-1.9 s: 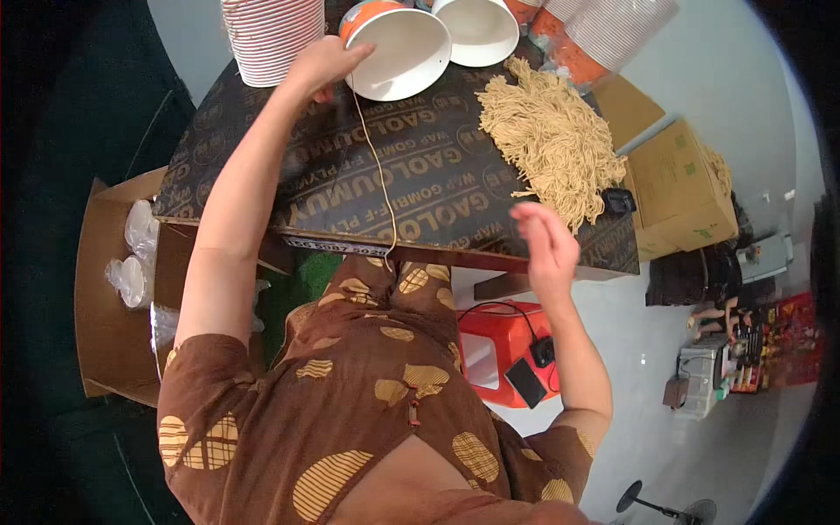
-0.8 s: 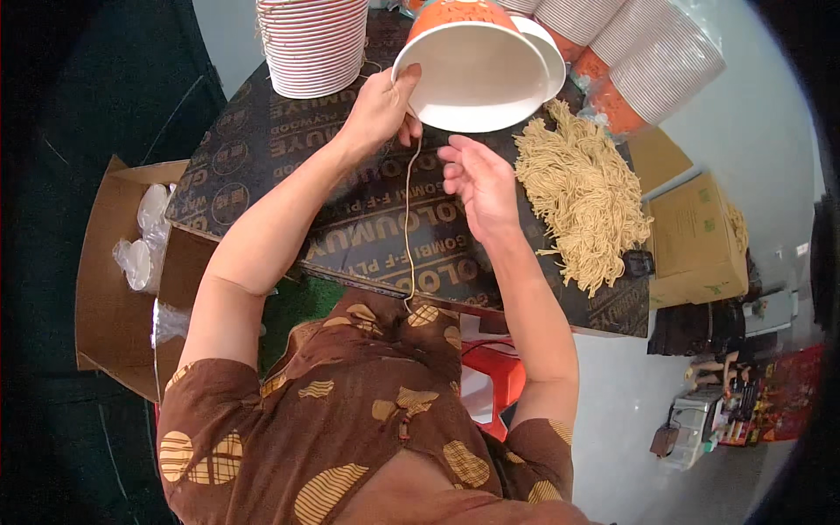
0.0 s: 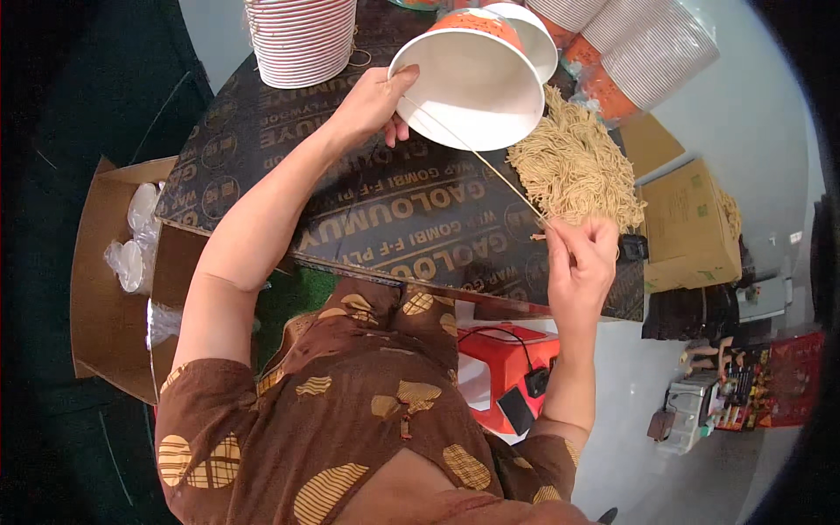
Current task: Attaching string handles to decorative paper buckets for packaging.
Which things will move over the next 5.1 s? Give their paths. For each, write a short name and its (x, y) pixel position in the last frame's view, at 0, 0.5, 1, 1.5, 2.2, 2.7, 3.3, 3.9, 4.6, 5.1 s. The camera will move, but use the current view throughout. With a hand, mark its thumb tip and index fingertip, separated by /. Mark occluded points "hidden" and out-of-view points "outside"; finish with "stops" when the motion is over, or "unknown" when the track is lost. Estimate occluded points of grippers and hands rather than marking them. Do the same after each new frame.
orange printed paper bucket: (467, 79) (493, 101) (494, 165) (497, 169) (495, 166) (496, 169) (496, 177) stops
tan string handle: (478, 156) (523, 178) (502, 258) (448, 258) (465, 267) (475, 277) (415, 215) (412, 216) (413, 218) (413, 224)
left hand: (417, 67)/(424, 94) (438, 87)/(444, 106) (451, 130)/(445, 158) (445, 130)/(434, 75) (458, 225)/(463, 217) (456, 231)/(444, 233) (461, 244)/(460, 243) (468, 248)/(455, 253) (467, 253)/(458, 255) (480, 260)/(472, 257)
right hand: (555, 230)/(560, 220) (608, 253)/(613, 239) (616, 279)/(614, 253) (515, 257)/(517, 238) (544, 274)/(541, 256) (579, 306)/(585, 292) (504, 252)/(514, 253) (505, 249)/(512, 249) (501, 247)/(508, 247) (497, 246)/(507, 243)

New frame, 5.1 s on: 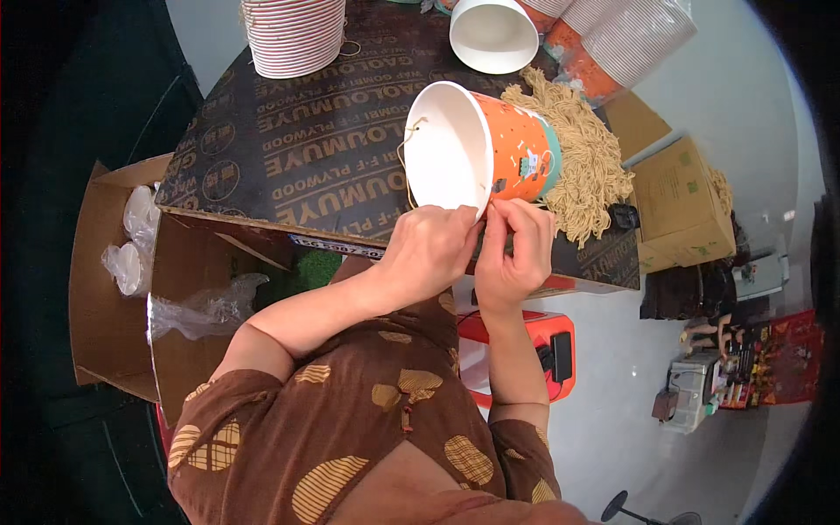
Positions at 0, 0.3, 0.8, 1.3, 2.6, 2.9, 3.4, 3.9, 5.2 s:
orange printed paper bucket: (482, 148) (473, 146) (474, 151) (474, 148) (526, 167) (525, 166) (532, 169) (502, 152) (492, 151)
tan string handle: (408, 192) (412, 203) (408, 191) (414, 206) (485, 183) (478, 186) (477, 218) (490, 190) (484, 168)
left hand: (475, 226)/(466, 223) (483, 234)/(479, 226) (484, 199)/(492, 174) (518, 208)/(517, 204) (513, 227)/(509, 224) (513, 233)/(509, 229) (468, 210)/(476, 188) (488, 237)/(486, 232) (484, 210)/(489, 210)
right hand: (490, 209)/(499, 204) (496, 216)/(508, 204) (514, 212)/(526, 205) (526, 216)/(533, 209) (540, 245)/(541, 232) (528, 238)/(531, 231) (526, 234)/(526, 237) (500, 222)/(501, 227) (511, 216)/(511, 214)

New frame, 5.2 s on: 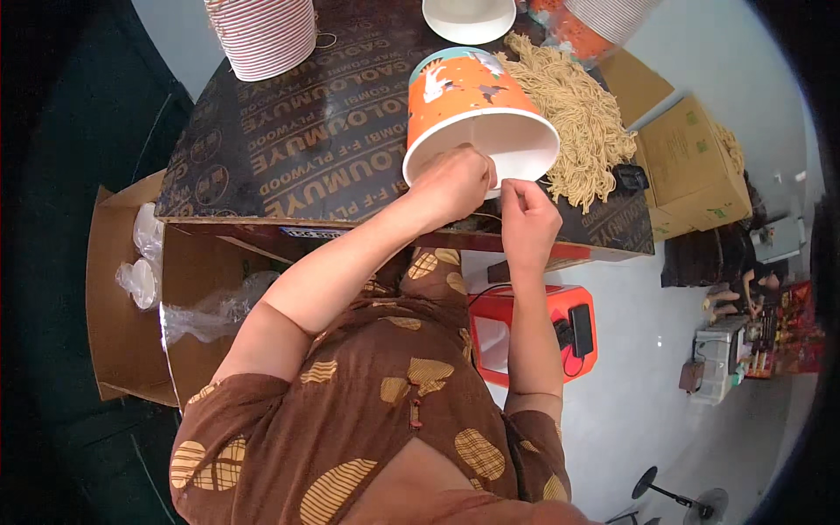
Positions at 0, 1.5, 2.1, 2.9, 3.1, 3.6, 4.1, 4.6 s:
tan string handle: (474, 139) (483, 144) (501, 181) (494, 188) (491, 198) (489, 204) (490, 204) (482, 182)
left hand: (478, 183)/(484, 182) (490, 182)/(488, 184) (494, 186)/(493, 187) (493, 193)/(492, 194) stops
right hand: (507, 186)/(508, 184) (507, 208)/(508, 201) (509, 205)/(509, 201) (516, 198)/(517, 200) (517, 195)/(520, 199) (513, 189)/(514, 193) (512, 186)/(513, 189) (472, 228)/(476, 206)

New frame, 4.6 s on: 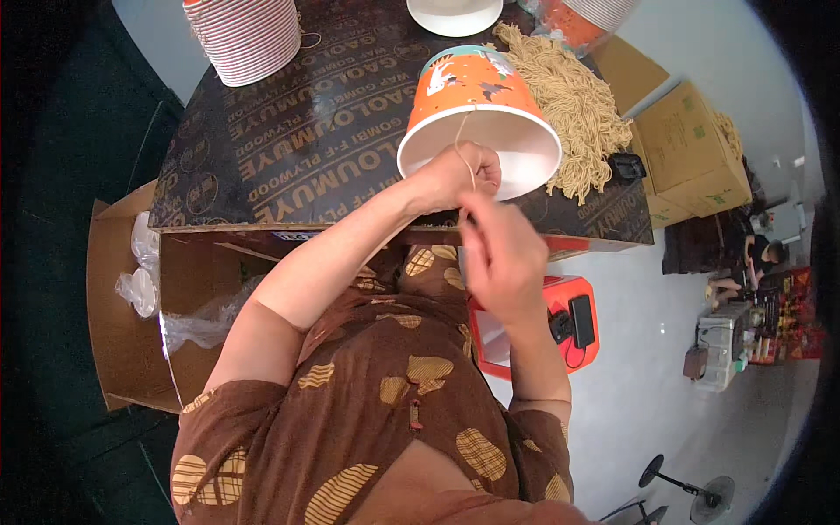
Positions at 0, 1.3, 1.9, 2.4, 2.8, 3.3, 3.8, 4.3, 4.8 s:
tan string handle: (472, 177) (440, 202) (438, 201) (445, 197) (455, 197) stops
right hand: (463, 225)/(465, 203) (489, 235)/(492, 237) (499, 195)/(502, 189) (499, 197)/(498, 198) (496, 198)/(498, 199) (498, 200)/(501, 201) (495, 202)/(495, 203) (494, 203)/(492, 202) (506, 190)/(507, 185)

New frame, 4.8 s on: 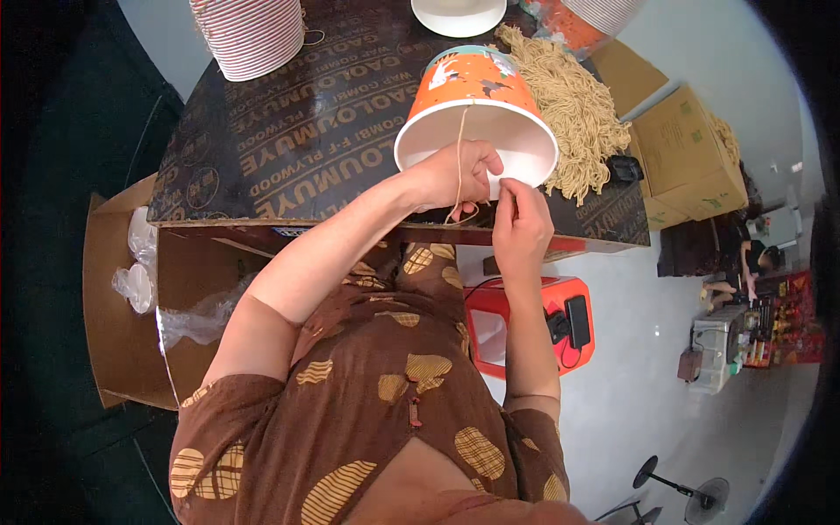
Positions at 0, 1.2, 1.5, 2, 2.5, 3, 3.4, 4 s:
left hand: (487, 195)/(495, 176) (472, 187)/(471, 175) (475, 189)/(472, 175) (476, 183)/(475, 175) (478, 185)/(475, 175) (475, 175)/(470, 176) (470, 180)/(465, 181) (481, 183)/(474, 190)
right hand: (505, 190)/(507, 184) (498, 193)/(498, 173) (491, 193)/(496, 178) (494, 189)/(497, 177) (489, 190)/(491, 181) (490, 194)/(493, 196) (488, 206)/(491, 205) (501, 211)/(502, 199)

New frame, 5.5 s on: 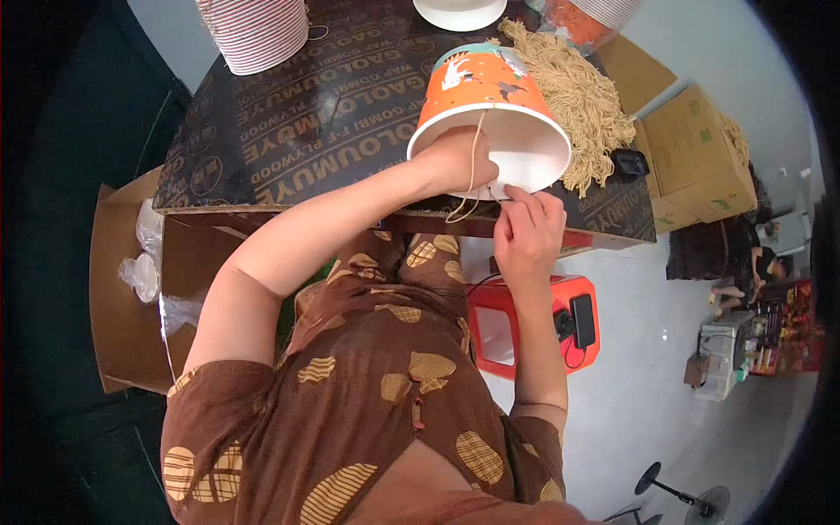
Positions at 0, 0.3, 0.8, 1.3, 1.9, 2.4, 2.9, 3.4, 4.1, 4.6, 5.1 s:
tan string handle: (465, 198) (464, 197) (483, 198) (481, 198) (491, 197) (488, 200) (488, 202) (491, 198) (495, 196) (493, 195) (488, 192)
left hand: (489, 170)/(472, 173) (505, 176)/(492, 188) (491, 175)/(481, 187) (489, 186)/(483, 197) (492, 190)/(489, 189) (490, 191)/(487, 190) (490, 188)/(486, 188) (492, 190)/(487, 191) (493, 183)/(489, 186) (492, 181)/(486, 186) (484, 172)/(489, 181)
right hand: (506, 215)/(509, 206) (506, 211)/(509, 203) (505, 213)/(507, 207) (506, 203)/(506, 194) (512, 199)/(517, 188) (499, 203)/(513, 185) (516, 210)/(525, 190) (502, 202)/(516, 181) (499, 199)/(508, 191) (496, 193)/(502, 193) (494, 191)/(498, 194)

